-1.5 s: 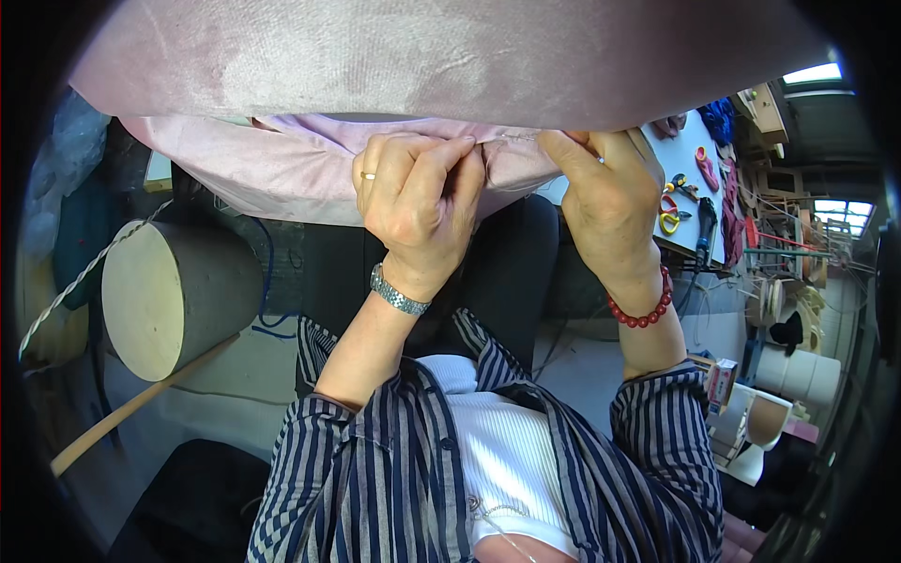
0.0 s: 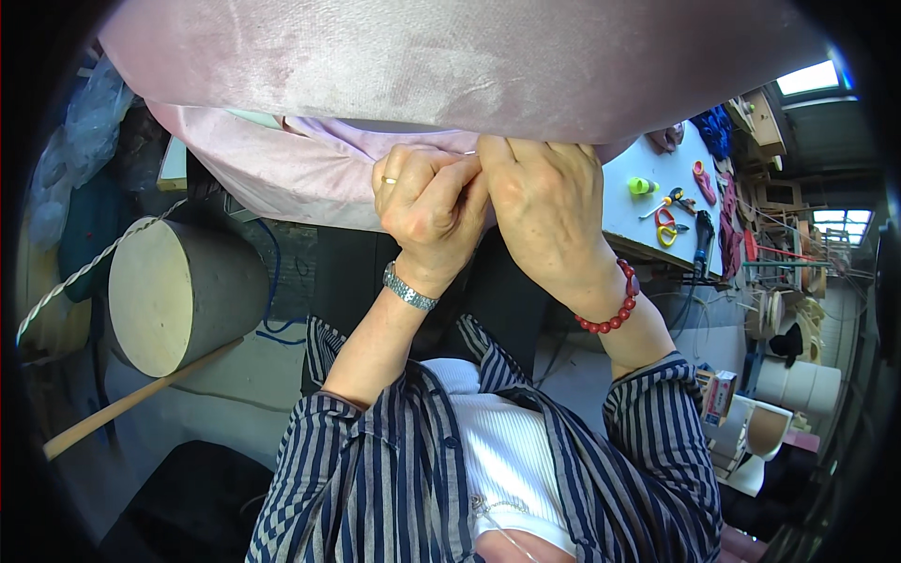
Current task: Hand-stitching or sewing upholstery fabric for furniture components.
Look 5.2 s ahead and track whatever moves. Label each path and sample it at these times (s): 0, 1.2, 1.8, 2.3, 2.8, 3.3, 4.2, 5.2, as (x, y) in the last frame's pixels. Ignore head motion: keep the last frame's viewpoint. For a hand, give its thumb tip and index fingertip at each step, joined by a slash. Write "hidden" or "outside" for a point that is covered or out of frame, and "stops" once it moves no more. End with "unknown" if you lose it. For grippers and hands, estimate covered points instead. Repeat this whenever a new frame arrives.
sewing needle with thread: (469, 152) hidden hidden hidden hidden hidden (554, 169) (546, 170)
left hand: (486, 167)/(477, 165) (472, 155)/(470, 155) (480, 153)/(476, 150) (492, 154)/(480, 154) (469, 158)/(468, 151) (475, 171)/(471, 146) (458, 186)/(451, 200) (407, 147)/(390, 189)
right hand: (500, 170)/(487, 150) (801, 279)/(800, 214) (841, 450)/(830, 458) (674, 243)/(691, 228) (492, 195)/(502, 193) (537, 202)/(536, 179) (560, 174)/(556, 140) (547, 164)/(556, 138)

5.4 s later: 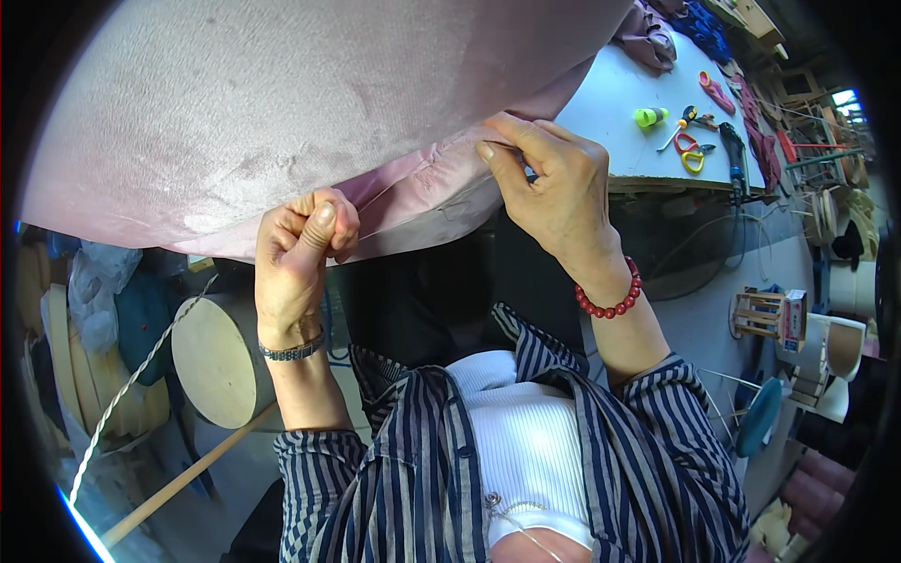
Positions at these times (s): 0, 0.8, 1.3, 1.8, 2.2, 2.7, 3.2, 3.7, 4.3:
sewing needle with thread: (500, 144) (612, 121) (537, 103) (522, 109) (530, 111) stops
left hand: (332, 198)/(338, 240) (409, 196)/(393, 175) (425, 167)/(405, 144) (429, 169)/(402, 144) (435, 168)/(399, 148) (404, 165)/(403, 162) (420, 167)/(419, 147) (419, 153)/(408, 147) (396, 166)/(386, 157)
right hand: (490, 146)/(486, 115) (642, 125)/(636, 113) (575, 109)/(557, 94) (558, 115)/(538, 107) (547, 144)/(528, 119) (486, 159)/(497, 161) (467, 191)/(457, 162) (455, 188)/(439, 152) (464, 193)/(433, 145)

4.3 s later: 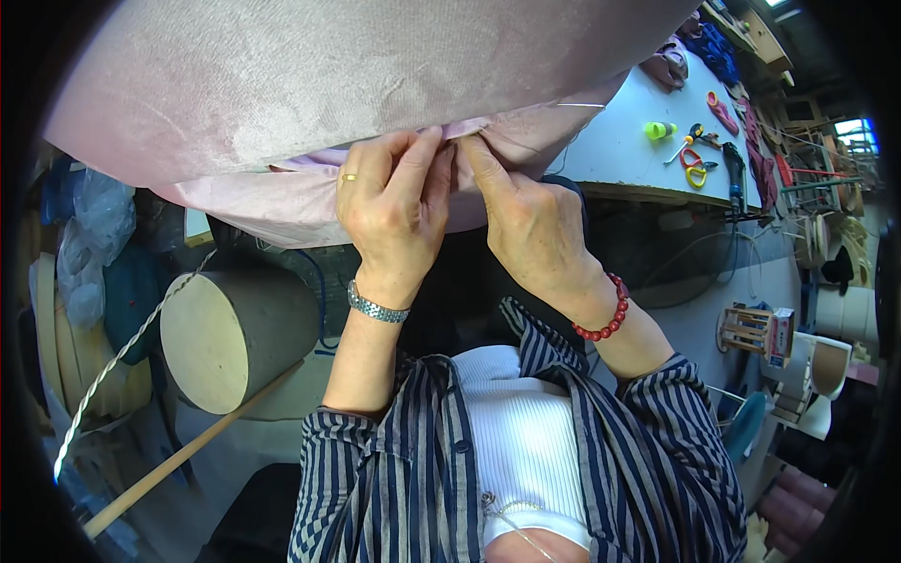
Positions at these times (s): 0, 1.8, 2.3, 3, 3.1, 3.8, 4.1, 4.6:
left hand: (431, 147)/(425, 136) (423, 156)/(426, 131) (422, 148)/(428, 132) (423, 155)/(433, 135) (425, 154)/(433, 134) (425, 167)/(438, 141) (423, 161)/(437, 140) (464, 199)/(446, 142)
right hand: (493, 183)/(469, 132) (479, 152)/(476, 121) (480, 137)/(470, 112) (484, 175)/(467, 153) (477, 198)/(454, 165) (474, 196)/(460, 161) (493, 151)/(474, 127) (495, 160)/(481, 128)

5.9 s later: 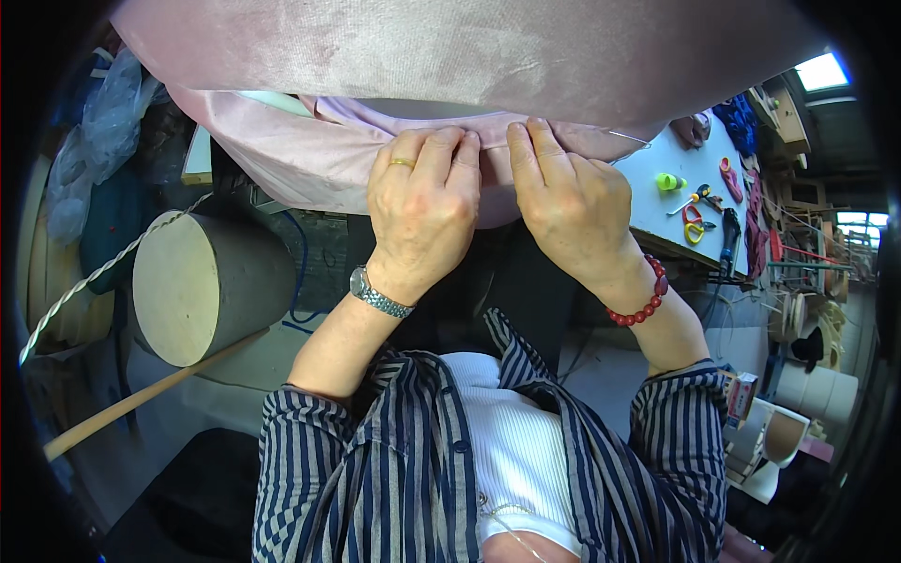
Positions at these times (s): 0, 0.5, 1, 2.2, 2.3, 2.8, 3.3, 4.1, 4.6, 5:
left hand: (463, 167)/(467, 136) (460, 162)/(466, 137) (449, 162)/(458, 135) (440, 131)/(442, 129) (439, 127)/(443, 126) (448, 152)/(449, 141) (450, 153)/(452, 140) (456, 151)/(465, 133) (455, 152)/(456, 148) (456, 161)/(456, 150)
right hand: (534, 167)/(520, 129) (532, 162)/(521, 131) (522, 165)/(521, 132) (515, 147)/(514, 130) (513, 140)/(514, 133) (513, 128)/(517, 139) (514, 133)/(517, 143) (522, 151)/(512, 120) stops

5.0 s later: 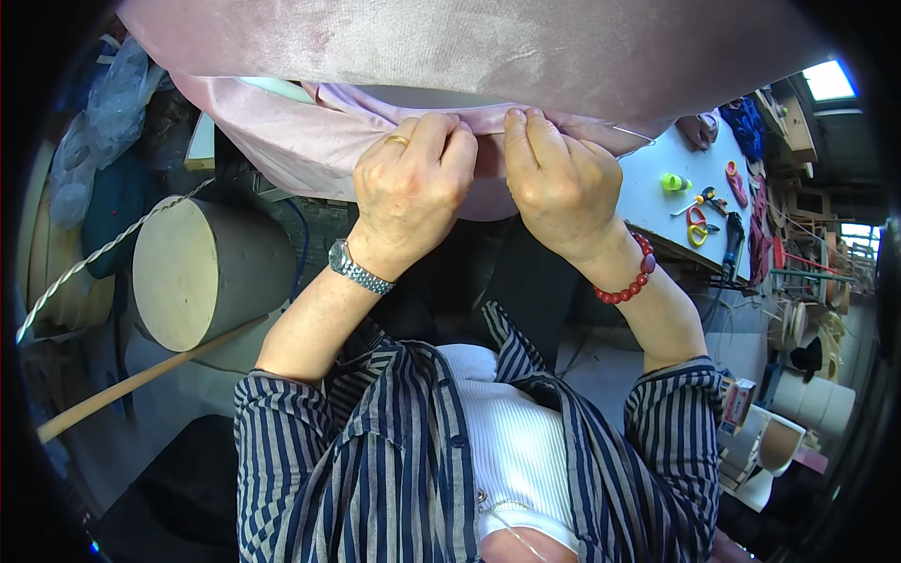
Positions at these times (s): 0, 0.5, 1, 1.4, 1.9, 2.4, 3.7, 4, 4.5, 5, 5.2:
left hand: (457, 149)/(458, 138) (490, 171)/(476, 128) (496, 182)/(484, 138) (481, 156)/(480, 129) (475, 161)/(481, 136) (470, 181)/(490, 142) (488, 178)/(512, 136) (499, 181)/(510, 134) (497, 155)/(499, 126) (481, 150)/(494, 125) (479, 152)/(491, 122)
right hand: (521, 142)/(514, 114) (525, 155)/(515, 119) (527, 158)/(515, 124) (528, 153)/(517, 123) (531, 162)/(517, 129) (540, 180)/(523, 141) (574, 175)/(573, 153) (551, 182)/(550, 149) (556, 180)/(560, 164) (568, 160)/(566, 142) (549, 144)/(545, 120)

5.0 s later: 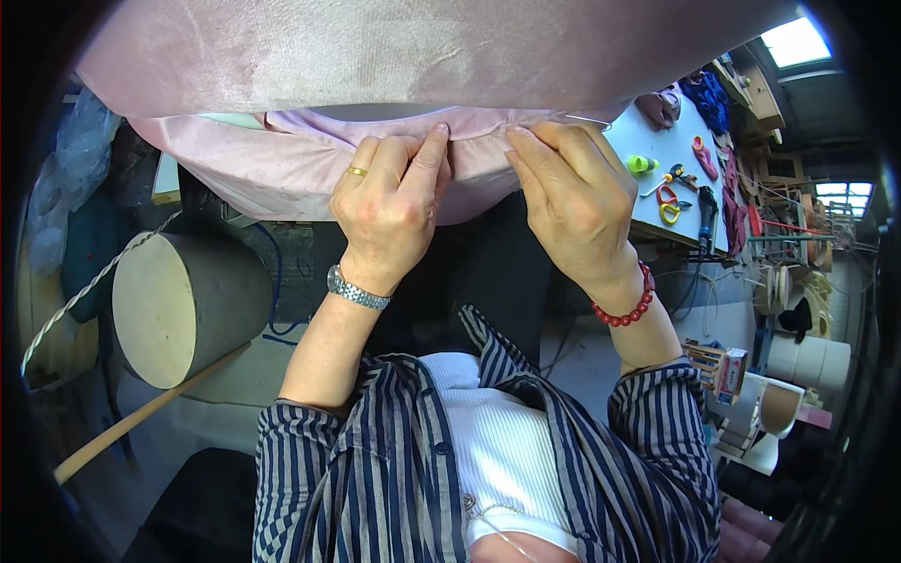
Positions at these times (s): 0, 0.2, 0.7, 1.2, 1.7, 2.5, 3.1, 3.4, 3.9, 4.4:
left hand: (433, 154)/(443, 126) (432, 155)/(440, 124) (429, 149)/(435, 129) (427, 156)/(435, 126) (407, 155)/(415, 120) (412, 151)/(414, 136) (426, 172)/(427, 150) (473, 196)/(447, 130) (454, 182)/(448, 126) (458, 188)/(471, 128)
right hand: (522, 153)/(518, 134) (502, 139)/(493, 115) (488, 144)/(478, 119) (484, 144)/(474, 121) (486, 138)/(477, 123) (487, 136)/(476, 122) (493, 151)/(478, 132) (494, 153)/(477, 133) (598, 142)/(588, 118) (622, 139)/(611, 126)

